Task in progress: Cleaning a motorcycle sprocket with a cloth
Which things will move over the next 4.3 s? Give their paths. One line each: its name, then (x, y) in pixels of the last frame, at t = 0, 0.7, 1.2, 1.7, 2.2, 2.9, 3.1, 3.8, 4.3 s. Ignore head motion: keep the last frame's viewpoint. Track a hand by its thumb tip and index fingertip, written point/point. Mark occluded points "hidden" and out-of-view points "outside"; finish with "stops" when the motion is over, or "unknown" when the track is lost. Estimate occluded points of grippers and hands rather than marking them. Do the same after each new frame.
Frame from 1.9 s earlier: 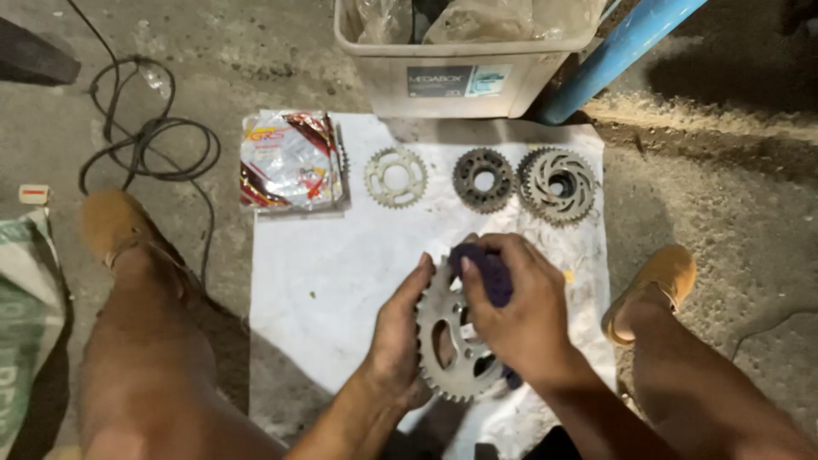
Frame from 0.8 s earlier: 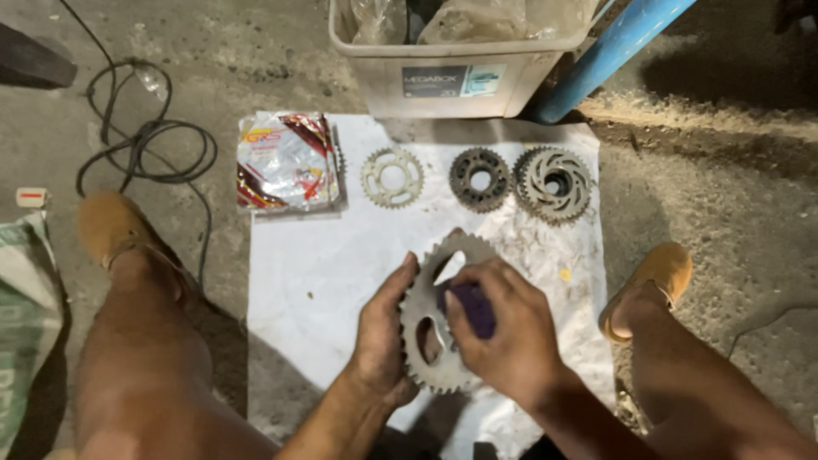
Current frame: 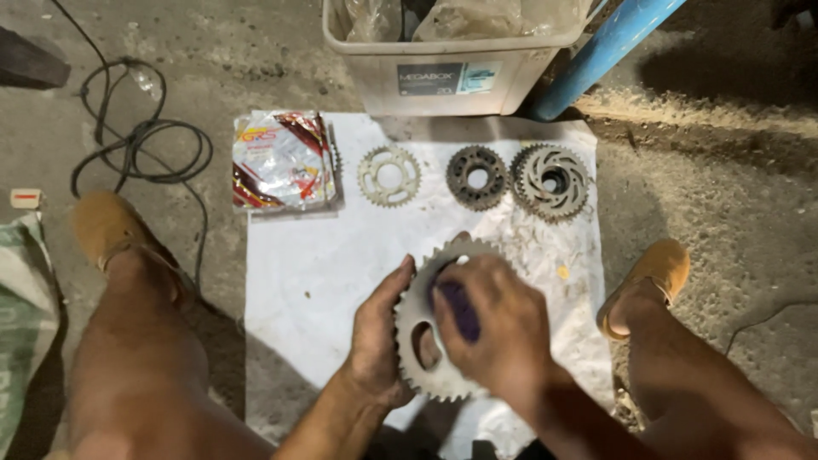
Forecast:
purple cloth: (460, 310) (450, 323) (468, 307) (473, 294) (453, 352) (448, 366) (445, 368) (490, 309) (466, 328)
left hand: (403, 265)/(448, 280) (407, 259)/(450, 278) (419, 267)/(441, 303) (409, 267)/(440, 294) (409, 265)/(464, 278) (410, 277)/(450, 259) (415, 274)/(464, 230) (412, 270)/(433, 322) (428, 274)/(464, 302)
right hand: (437, 297)/(443, 280) (434, 309)/(431, 289) (456, 303)/(443, 276) (454, 306)/(446, 280) (429, 334)/(430, 319) (419, 365)/(421, 333) (421, 368)/(429, 324) (459, 301)/(464, 282) (443, 316)/(451, 295)

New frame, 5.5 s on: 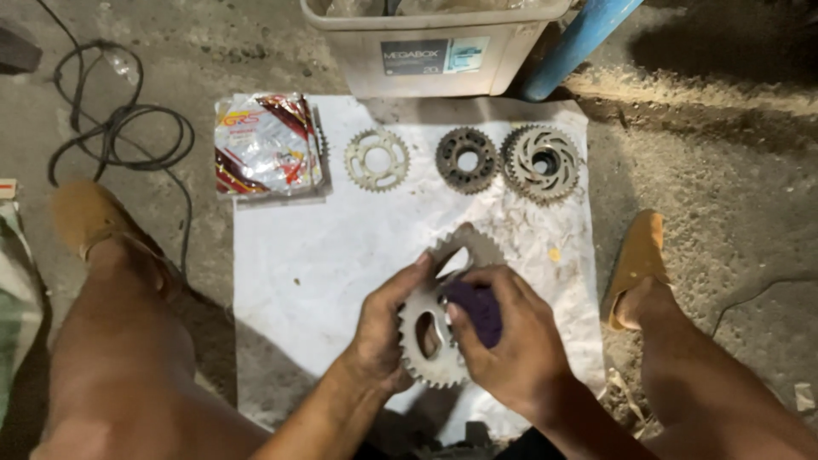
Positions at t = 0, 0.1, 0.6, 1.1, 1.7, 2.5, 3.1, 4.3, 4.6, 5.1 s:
large silver sprocket: (452, 309) (452, 307) (451, 298) (454, 295) (452, 294) (432, 276) (425, 274) (446, 289) (450, 297) (452, 297)
purple cloth: (477, 309) (484, 313) (480, 283) (469, 275) (458, 297) (447, 299) (431, 314) (487, 265) (480, 266) (505, 237)
left hand: (423, 261)/(468, 258) (421, 265)/(457, 256) (407, 261)/(448, 252) (406, 261)/(444, 271) (397, 256)/(437, 273) (384, 263)/(426, 242) (370, 245)/(412, 197) (409, 280)/(436, 255) (436, 298)/(460, 249) (425, 312)/(455, 250)
right hand: (452, 312)/(463, 288) (459, 315)/(473, 291) (459, 288)/(459, 269) (455, 278)/(451, 244) (445, 303)/(446, 275) (428, 308)/(431, 281) (408, 322)/(414, 306) (469, 265)/(469, 244) (449, 264)/(455, 245) (486, 237)/(490, 221)

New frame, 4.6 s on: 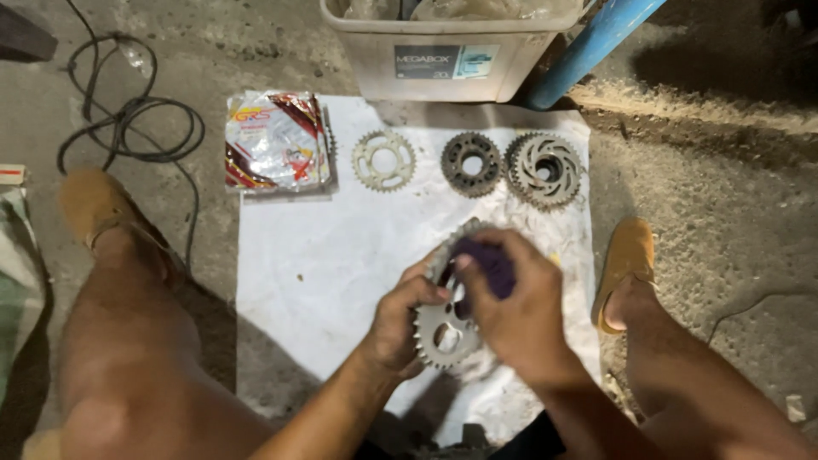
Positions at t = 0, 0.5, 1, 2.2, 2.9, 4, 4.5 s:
large silver sprocket: (458, 295) (460, 296) (463, 293) (461, 300) (460, 305) (467, 320) (456, 316)
purple cloth: (489, 264) (513, 238) (469, 280) (496, 267) (502, 263) (528, 260) (523, 253)
left hand: (444, 296)/(467, 249) (433, 309)/(463, 251) (421, 261)/(464, 262) (418, 255)/(447, 262) (416, 265)/(455, 258) (379, 248)/(485, 276) (394, 254)/(459, 257)
right hand: (459, 262)/(466, 244) (495, 237)/(499, 221) (449, 277)/(455, 256) (478, 263)/(484, 242) (488, 257)/(500, 235) (502, 252)/(500, 246) (502, 243)/(514, 223)

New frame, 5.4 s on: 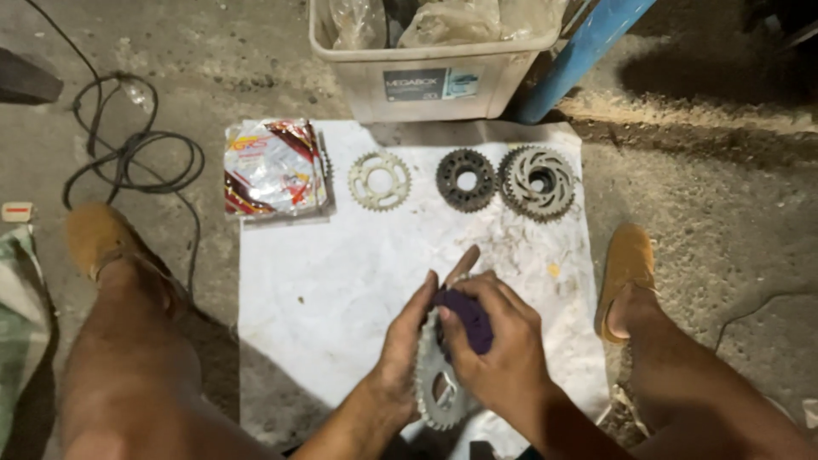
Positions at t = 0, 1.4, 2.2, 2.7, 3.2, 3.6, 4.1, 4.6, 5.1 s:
large silver sprocket: (450, 358) (461, 332) (464, 353) (462, 350) (457, 335) (455, 336) (455, 336) (452, 324) (445, 317)
purple cloth: (469, 318) (442, 366) (468, 312) (471, 319) (500, 299) (461, 336) (471, 313) (451, 363) (447, 348)
left hand: (435, 280)/(480, 257) (434, 284)/(480, 266) (432, 281)/(433, 333) (435, 284)/(479, 268) (426, 277)/(474, 251) (416, 281)/(462, 252) (409, 292)/(428, 303) (426, 289)/(462, 247) (410, 283)/(450, 240)
right hand: (446, 314)/(453, 293) (429, 371)/(427, 341) (465, 308)/(456, 283) (461, 315)/(458, 291) (476, 296)/(484, 281) (463, 340)/(455, 303) (466, 305)/(466, 278) (431, 360)/(435, 336) (437, 348)/(443, 319)

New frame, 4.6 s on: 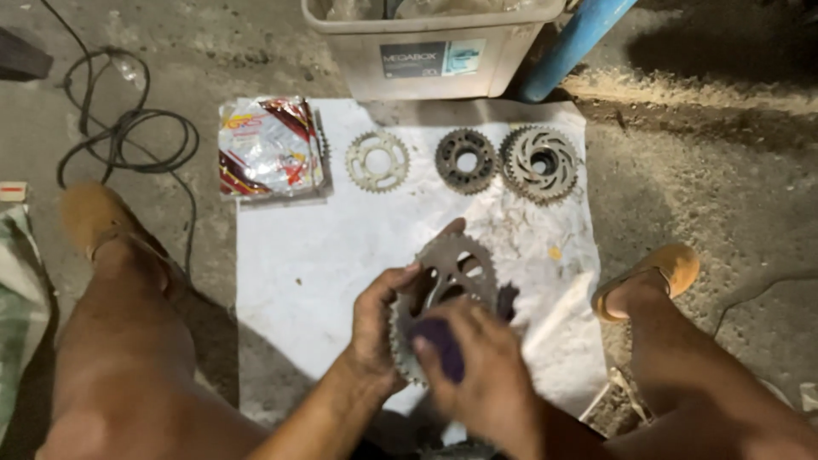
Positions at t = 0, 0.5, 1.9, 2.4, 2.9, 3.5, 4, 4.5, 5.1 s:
large silver sprocket: (444, 307) (437, 300) (437, 318) (440, 340) (438, 336) (444, 336) (440, 332) (438, 328) (435, 329)
purple cloth: (442, 345) (439, 331) (491, 284) (435, 341) (447, 338) (448, 349) (439, 342) (438, 341) (456, 316)
left hand: (417, 272)/(455, 229) (400, 265)/(442, 222) (396, 244)/(454, 238) (421, 259)/(483, 261) (417, 252)/(470, 257) (415, 255)/(479, 250) (410, 254)/(467, 254) (408, 249)/(462, 246) (408, 251)/(466, 242)
right hand: (422, 342)/(427, 318) (430, 331)/(435, 302) (470, 265)/(480, 237) (406, 341)/(409, 324) (426, 332)/(430, 317) (432, 347)/(431, 321) (420, 337)/(422, 317) (412, 331)/(415, 317) (440, 311)/(430, 298)

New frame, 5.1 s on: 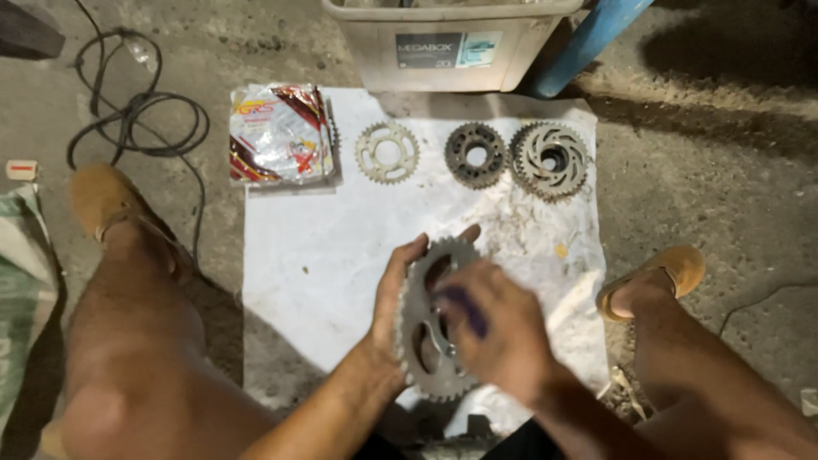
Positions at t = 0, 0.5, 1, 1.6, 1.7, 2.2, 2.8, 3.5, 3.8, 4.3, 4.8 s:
large silver sprocket: (444, 319) (445, 316) (448, 320) (452, 312) (455, 321) (450, 320) (442, 290) (436, 299) (444, 306) (447, 305) (443, 298)
purple cloth: (465, 308) (446, 321) (461, 301) (452, 309) (487, 266) (458, 290) (474, 337) (483, 281) (512, 250) (480, 247) (436, 307)
left hand: (419, 241)/(477, 234) (410, 242)/(472, 242) (424, 251)/(483, 232) (426, 249)/(476, 227) (436, 250)/(483, 236) (389, 237)/(470, 228) (383, 226)/(445, 198) (401, 228)/(472, 227) (405, 240)/(461, 251) (415, 241)/(445, 269) (413, 234)/(453, 246)
right hand: (449, 303)/(440, 289) (424, 325)/(428, 303) (443, 291)/(438, 275) (439, 296)/(438, 275) (462, 260)/(468, 251) (437, 289)/(441, 276) (446, 317)/(433, 281) (456, 281)/(458, 263) (487, 237)/(498, 220) (464, 242)/(471, 228) (423, 304)/(423, 279)

